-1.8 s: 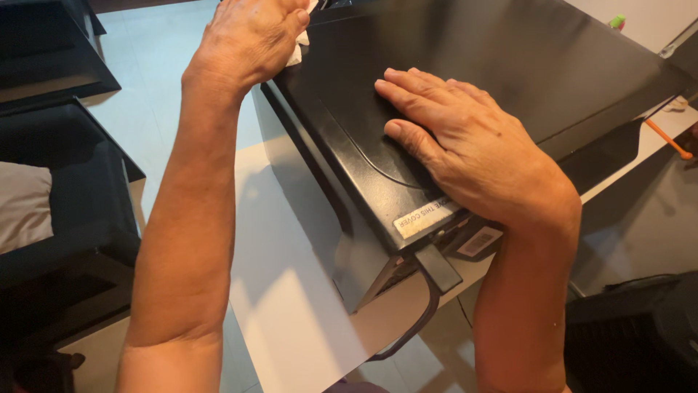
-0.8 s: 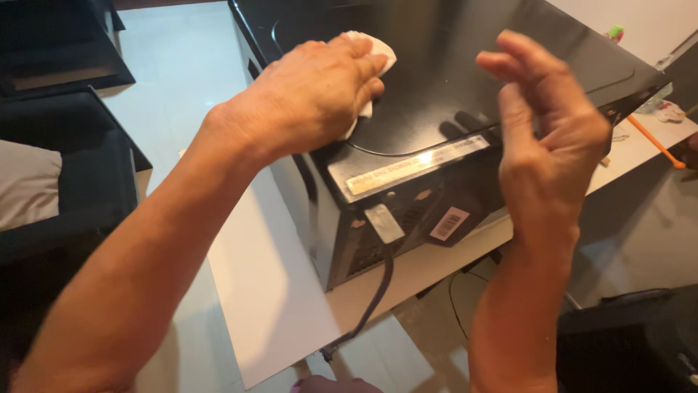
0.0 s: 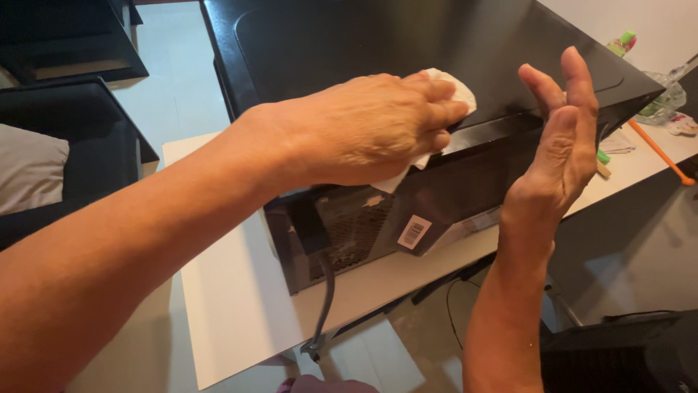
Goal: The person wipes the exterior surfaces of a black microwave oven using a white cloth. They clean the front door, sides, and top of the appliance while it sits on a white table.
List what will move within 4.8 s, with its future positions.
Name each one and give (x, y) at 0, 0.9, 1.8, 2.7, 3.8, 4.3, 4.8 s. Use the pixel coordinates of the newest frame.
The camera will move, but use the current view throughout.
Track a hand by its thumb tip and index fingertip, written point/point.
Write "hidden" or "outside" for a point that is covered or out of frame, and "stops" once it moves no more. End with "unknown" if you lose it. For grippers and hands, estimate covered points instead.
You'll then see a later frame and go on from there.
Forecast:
white cloth: (425, 120) (417, 132) (358, 50) (314, 12) (284, 18) (337, 61) (395, 110)
left hand: (442, 143)/(449, 123) (463, 133)/(483, 112) (379, 50)/(398, 27) (328, 8)/outside (305, 17)/outside (364, 79)/(362, 48) (411, 111)/(400, 95)
right hand: (573, 114)/(568, 64) (491, 101)/(484, 67) (436, 81)/(421, 67) (410, 80)/(397, 64) (374, 65)/(364, 37) (380, 47)/outside (419, 49)/outside

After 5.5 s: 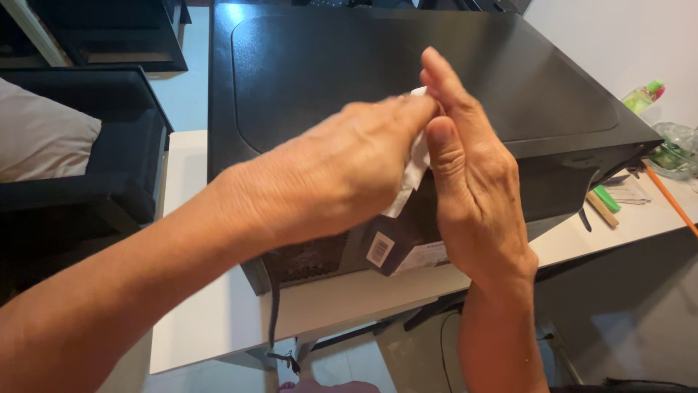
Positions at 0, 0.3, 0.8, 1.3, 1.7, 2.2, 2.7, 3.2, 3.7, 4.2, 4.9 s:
white cloth: (410, 153) (387, 133) (415, 135) (472, 120) (492, 133) (555, 115) (580, 109) (590, 103) (589, 105) (582, 111) (528, 129)
left hand: (413, 145)/(414, 140) (388, 206)/(439, 154) (415, 161)/(461, 101) (506, 162)/(522, 116) (494, 174)/(549, 138) (583, 152)/(584, 150) (629, 146)/(640, 133) (643, 144)/(653, 124) (638, 141)/(640, 124) (641, 157)/(638, 111) (576, 169)/(578, 120)
right hand: (442, 125)/(438, 59) (456, 131)/(477, 50) (550, 146)/(595, 93) (553, 147)/(601, 99) (606, 171)/outside (604, 182)/outside (610, 168)/outside (606, 165)/outside (606, 152)/outside (607, 155)/outside (576, 164)/(652, 118)

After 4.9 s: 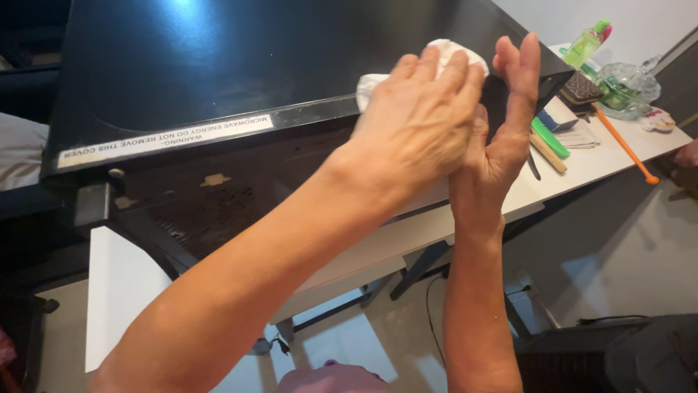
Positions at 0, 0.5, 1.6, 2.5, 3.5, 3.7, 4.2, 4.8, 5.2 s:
white cloth: (423, 79) (392, 91) (430, 123) (397, 146) (297, 165) (270, 173) (236, 192) (268, 191) (346, 175)
left hand: (470, 114)/(469, 64) (414, 136)/(456, 73) (445, 175)/(477, 130) (406, 192)/(443, 151) (330, 209)/(349, 166) (289, 210)/(320, 170) (258, 226)/(285, 195) (295, 230)/(322, 191) (365, 209)/(397, 172)
right hand: (470, 109)/(526, 52) (470, 154)/(534, 109) (470, 153)/(522, 114) (446, 175)/(487, 127) (363, 185)/(386, 144) (329, 191)/(350, 153) (292, 208)/(312, 161) (337, 220)/(359, 173) (437, 210)/(470, 168)

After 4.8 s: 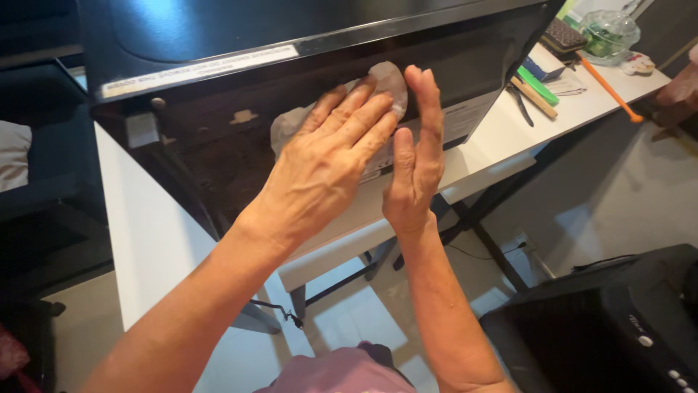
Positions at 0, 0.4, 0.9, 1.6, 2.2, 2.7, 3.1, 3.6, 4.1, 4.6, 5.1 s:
white cloth: (340, 111) (400, 99) (468, 89) (462, 145) (432, 169) (404, 180) (368, 189) (327, 205) (269, 218) (225, 255) (261, 167)
left hand: (364, 148)/(391, 106) (418, 131)/(448, 92) (488, 124)/(506, 90) (459, 182)/(470, 156) (421, 193)/(437, 169) (391, 208)/(412, 179) (357, 217)/(374, 193) (311, 241)/(328, 214) (272, 255)/(284, 234) (271, 291)/(277, 250) (321, 221)/(338, 154)
right hand: (405, 131)/(426, 84) (488, 121)/(515, 82) (542, 126)/(552, 89) (551, 145)/(534, 119) (523, 155)/(506, 131) (496, 163)/(480, 143) (462, 173)/(450, 149) (420, 191)/(409, 164) (373, 209)/(365, 178) (367, 235)/(370, 194) (377, 192)/(446, 137)

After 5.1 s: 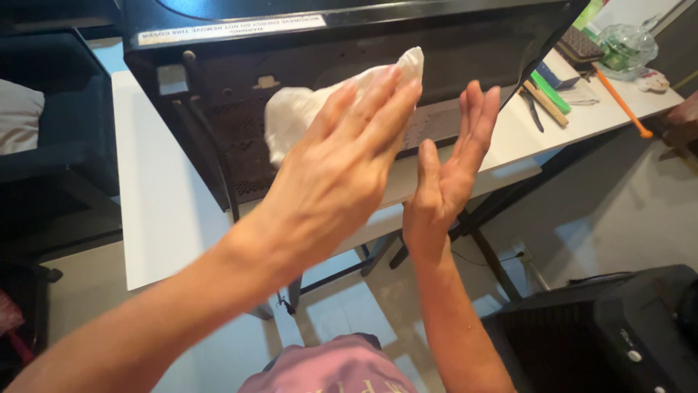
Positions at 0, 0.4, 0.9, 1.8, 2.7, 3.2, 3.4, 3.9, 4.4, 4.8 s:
white cloth: (333, 107) (401, 78) (434, 66) (373, 17) (371, 7) (391, 9) (415, 9) (446, 10) (442, 13) (432, 10)
left hand: (375, 161)/(400, 100) (422, 112)/(446, 75) (453, 102)/(475, 69) (417, 40)/outside (401, 28)/outside (422, 28)/outside (448, 25)/outside (480, 24)/outside (477, 27)/outside (471, 22)/outside
right hand: (420, 148)/(488, 100) (456, 109)/(515, 59) (474, 91)/(517, 47) (438, 40)/outside (430, 40)/outside (439, 48)/(466, 1) (459, 54)/(484, 7) (473, 56)/(512, 16) (470, 52)/(504, 15) (450, 47)/(491, 4)

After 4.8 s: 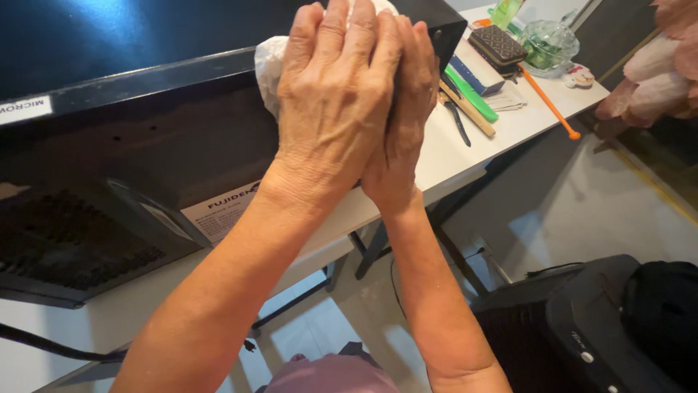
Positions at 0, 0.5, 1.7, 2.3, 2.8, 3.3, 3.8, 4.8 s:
white cloth: (322, 49) (322, 47) (426, 11) (417, 13) (437, 26) (456, 41) (474, 25) (440, 13)
left hand: (379, 60)/(377, 19) (379, 60)/(384, 12) (463, 32)/(471, 4) (472, 24)/outside (455, 39)/(460, 4) (458, 40)/(460, 18) (501, 29)/outside (460, 25)/(438, 8)
right hand: (355, 98)/(400, 37) (354, 93)/(413, 31) (444, 59)/(465, 1) (446, 53)/outside (446, 54)/outside (471, 71)/outside (465, 53)/outside (471, 28)/outside

